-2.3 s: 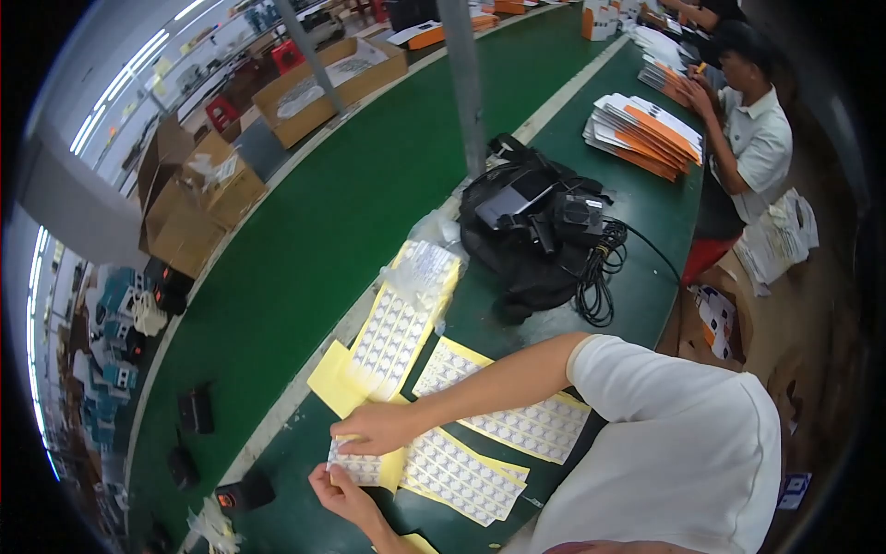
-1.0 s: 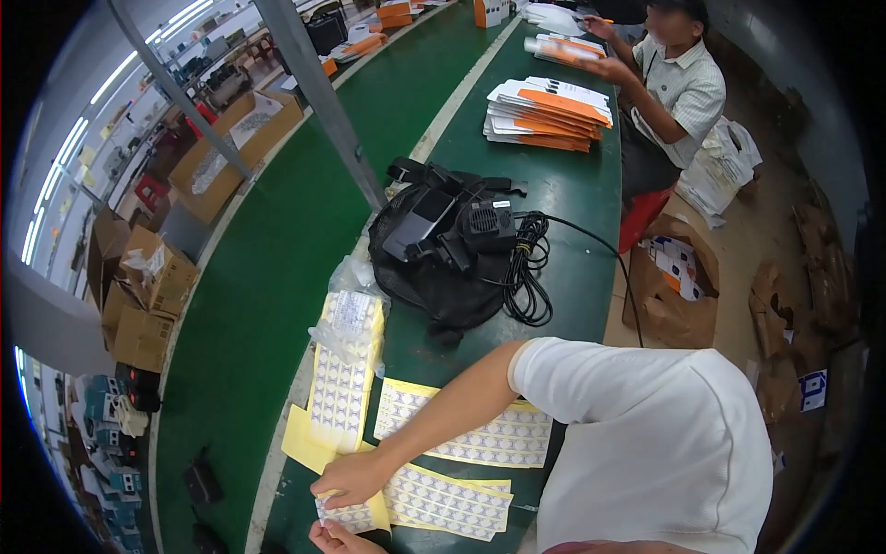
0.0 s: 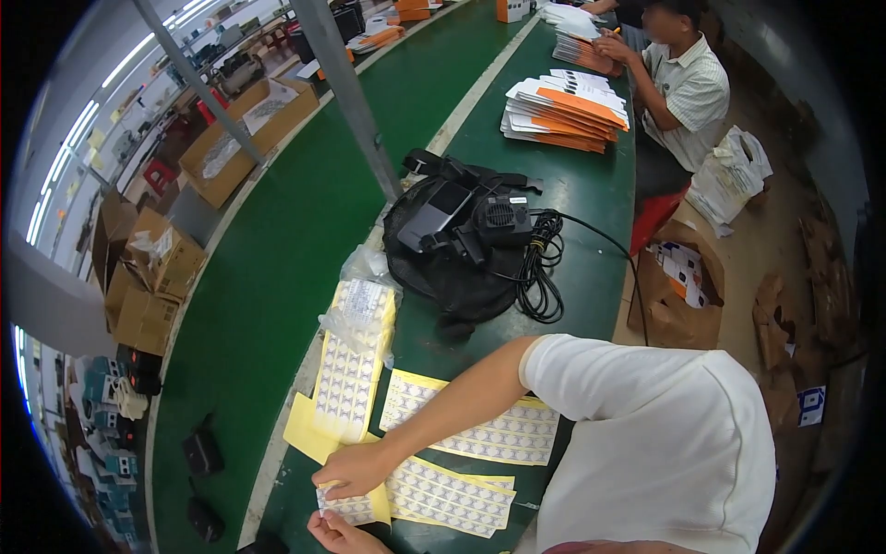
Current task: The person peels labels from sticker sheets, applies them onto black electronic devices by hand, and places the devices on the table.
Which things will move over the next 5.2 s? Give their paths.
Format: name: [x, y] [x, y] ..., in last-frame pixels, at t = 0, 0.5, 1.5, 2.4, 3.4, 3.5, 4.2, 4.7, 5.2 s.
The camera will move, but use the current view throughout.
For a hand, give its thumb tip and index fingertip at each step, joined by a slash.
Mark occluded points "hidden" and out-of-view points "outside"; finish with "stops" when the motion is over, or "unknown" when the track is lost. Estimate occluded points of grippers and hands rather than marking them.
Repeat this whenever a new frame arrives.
black speaker with strap: [202, 452] [202, 452] [202, 452] [202, 452] [226, 427] [244, 461] [289, 511] [244, 435] [232, 359]
small white label: hidden hidden hidden [290, 535] [289, 537] [289, 540] [296, 545] [255, 459] hidden
left hand: [323, 512]/[324, 510] [324, 514]/[320, 511] [322, 517]/[316, 521] [307, 532]/[306, 532] [302, 530]/[305, 528] [301, 533]/[306, 529] [305, 534]/[308, 532] [314, 513]/[311, 512] [329, 491]/[317, 489]
right hand: [332, 498]/[335, 486] [333, 498]/[330, 486] [327, 498]/[336, 483] [310, 490]/[273, 478] [237, 437]/[216, 394] [254, 466]/[233, 428] [310, 511]/[271, 477] [260, 442]/[227, 393] [232, 418]/[199, 388]

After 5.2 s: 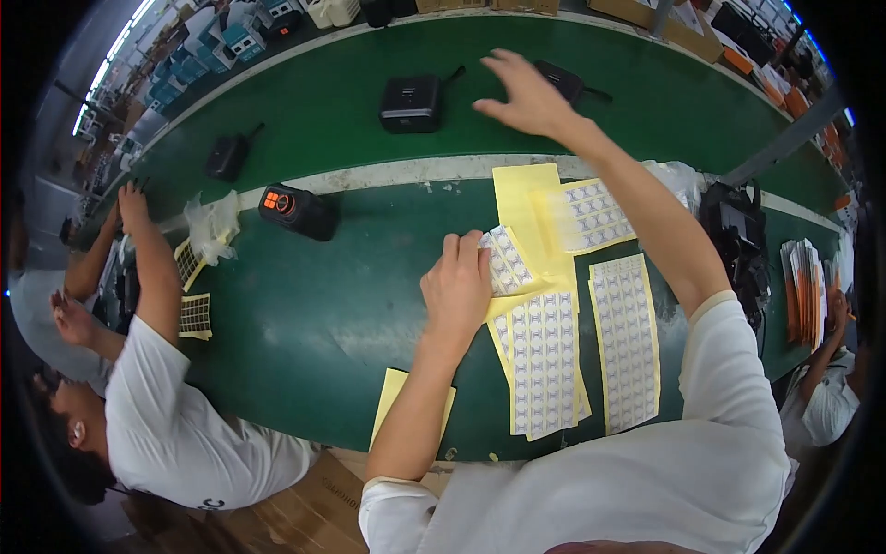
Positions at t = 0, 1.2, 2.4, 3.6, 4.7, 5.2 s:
small yellow sticker sheet: [508, 270] [508, 262] [511, 263] [482, 274] [488, 287] [481, 279]
black speaker with strap: [411, 104] [445, 198] [477, 96] [605, 108] stops
small white label: hidden [426, 230] [466, 117] [601, 127] stops
left hand: [484, 251]/[477, 236] [435, 234]/[435, 238] [492, 252]/[480, 232] [446, 247]/[447, 233] [457, 250]/[452, 247] [450, 251]/[428, 225]
right hand: [481, 105]/[486, 56] [460, 210]/[461, 159] [488, 111]/[506, 65] [479, 254]/[488, 259] [479, 263]/[490, 269] [478, 251]/[488, 266]

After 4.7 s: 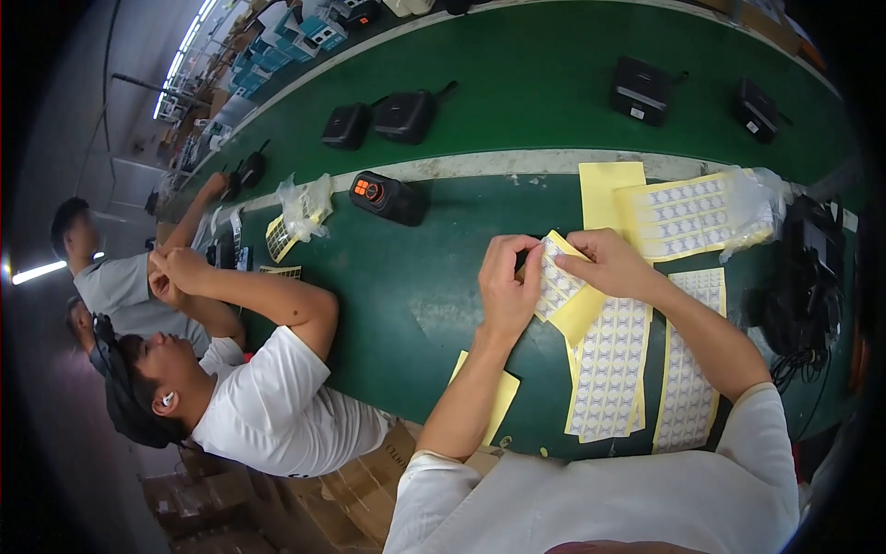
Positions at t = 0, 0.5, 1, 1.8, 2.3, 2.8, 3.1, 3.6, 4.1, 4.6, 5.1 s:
black speaker with strap: [404, 116] [404, 116] [404, 116] [404, 116] [404, 116] [404, 116] [404, 116] [404, 116] [404, 116] [539, 97] [526, 136]
small white label: hidden [509, 210] [535, 206] [546, 205] [532, 225] [596, 265] [647, 284] [626, 269] [562, 238] [517, 243] [490, 258]
left hand: [536, 247]/[532, 243] [530, 248]/[509, 221] [541, 254]/[515, 218] [534, 247]/[512, 219] [487, 240]/[482, 235] [522, 253]/[519, 251] [564, 270]/[561, 263] [542, 252]/[538, 252] [515, 243]/[516, 240] [517, 239]/[519, 239] [504, 240]/[506, 243]
right hand: [558, 261]/[569, 268] [557, 250]/[567, 265] [562, 248]/[566, 251] [561, 240]/[568, 250] [562, 272]/[565, 256] [569, 271]/[573, 231] [570, 272]/[583, 266] [571, 268]/[578, 262] [589, 216]/[585, 173] [552, 121]/[549, 68] [548, 141]/[548, 89]

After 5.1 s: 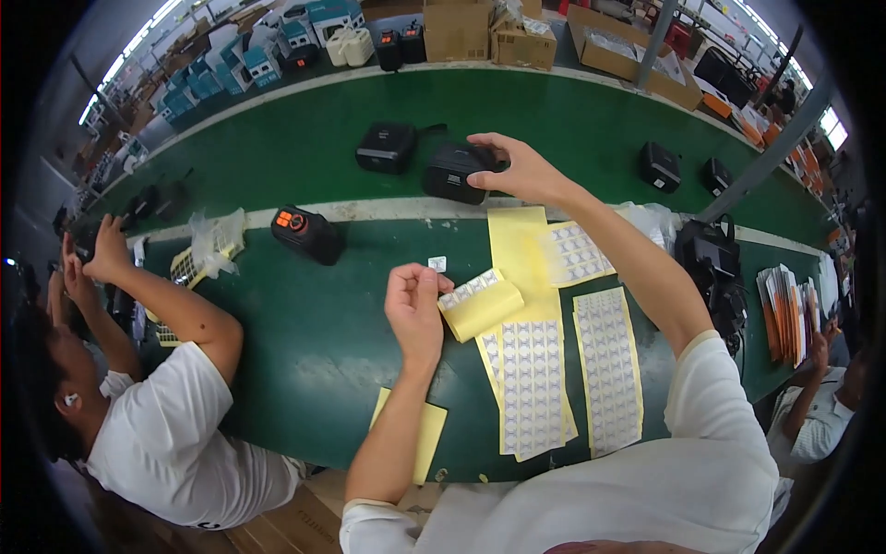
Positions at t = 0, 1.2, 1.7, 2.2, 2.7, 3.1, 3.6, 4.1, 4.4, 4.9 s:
black speaker with strap: [460, 172] [450, 245] [513, 152] [576, 170] stops
black speaker with strap: [386, 147] [386, 147] [386, 147] [386, 147] [386, 147] [477, 142] [455, 195] [441, 240] [435, 243] [459, 186]
small white label: [438, 263] [447, 274] [503, 166] [525, 174] stops
small white label: hidden hidden hidden hidden [428, 277] [425, 261] [433, 261] [440, 266] [432, 268] [454, 206]
left hand: [428, 269]/[429, 272] [436, 273]/[428, 280] [422, 279]/[421, 276] [438, 298]/[429, 292] [419, 281]/[415, 284] [418, 268]/[419, 270] [419, 269]/[424, 271] [424, 274]/[422, 274] [419, 273]/[416, 274] [409, 264]/[405, 267]
right hand: [470, 182]/[471, 141] [468, 269]/[465, 204] [518, 163]/[531, 121] [470, 266]/[453, 246] [474, 278]/[459, 259] [485, 161]/[491, 115] [474, 205]/[467, 156] [456, 257]/[448, 203] [452, 262]/[447, 206] [477, 198]/[478, 143]

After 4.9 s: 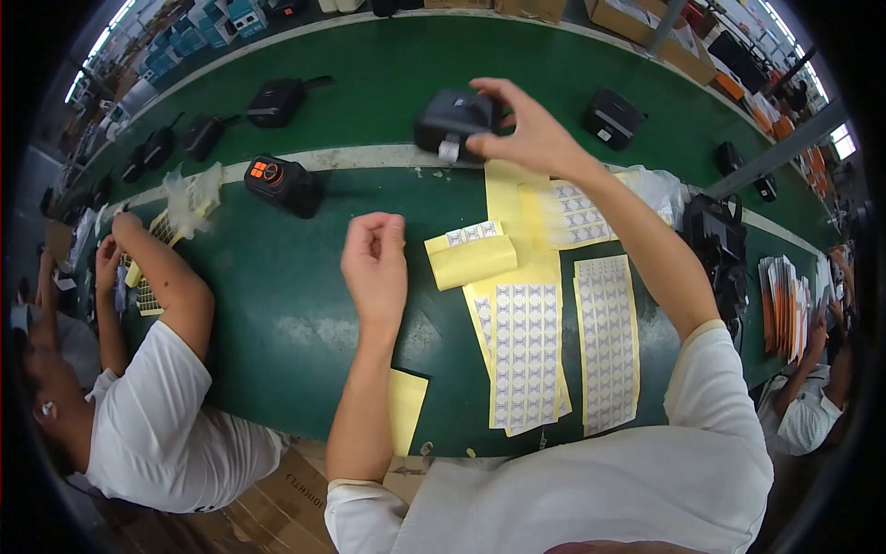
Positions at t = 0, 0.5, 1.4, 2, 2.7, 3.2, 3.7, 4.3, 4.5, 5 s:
small yellow sticker sheet: [471, 255] [487, 255] [495, 255] [492, 258] [486, 260] [483, 258] stops
black speaker with strap: [457, 126] [619, 71] stops
black speaker with strap: [275, 102] [275, 102] [275, 102] [275, 102] [275, 102] [275, 102] [275, 102] [275, 102] [275, 102] [406, 76]
small white label: [448, 150] [633, 103] stops
left hand: [395, 218]/[391, 220] [449, 246]/[447, 235] [452, 243]/[449, 237] [442, 235]/[438, 235] [446, 236]/[440, 232] [447, 237]/[441, 234] [446, 235]/[442, 233] [431, 232]/[429, 229] stops
right hand: [475, 145]/[478, 86] [499, 111]/[503, 79] [470, 218]/[460, 212] [473, 237]/[471, 229] [469, 236]/[473, 227] [467, 236]/[472, 227] [468, 235]/[474, 227] [474, 211]/[473, 195] [457, 114]/[461, 95] [420, 104]/[435, 54]

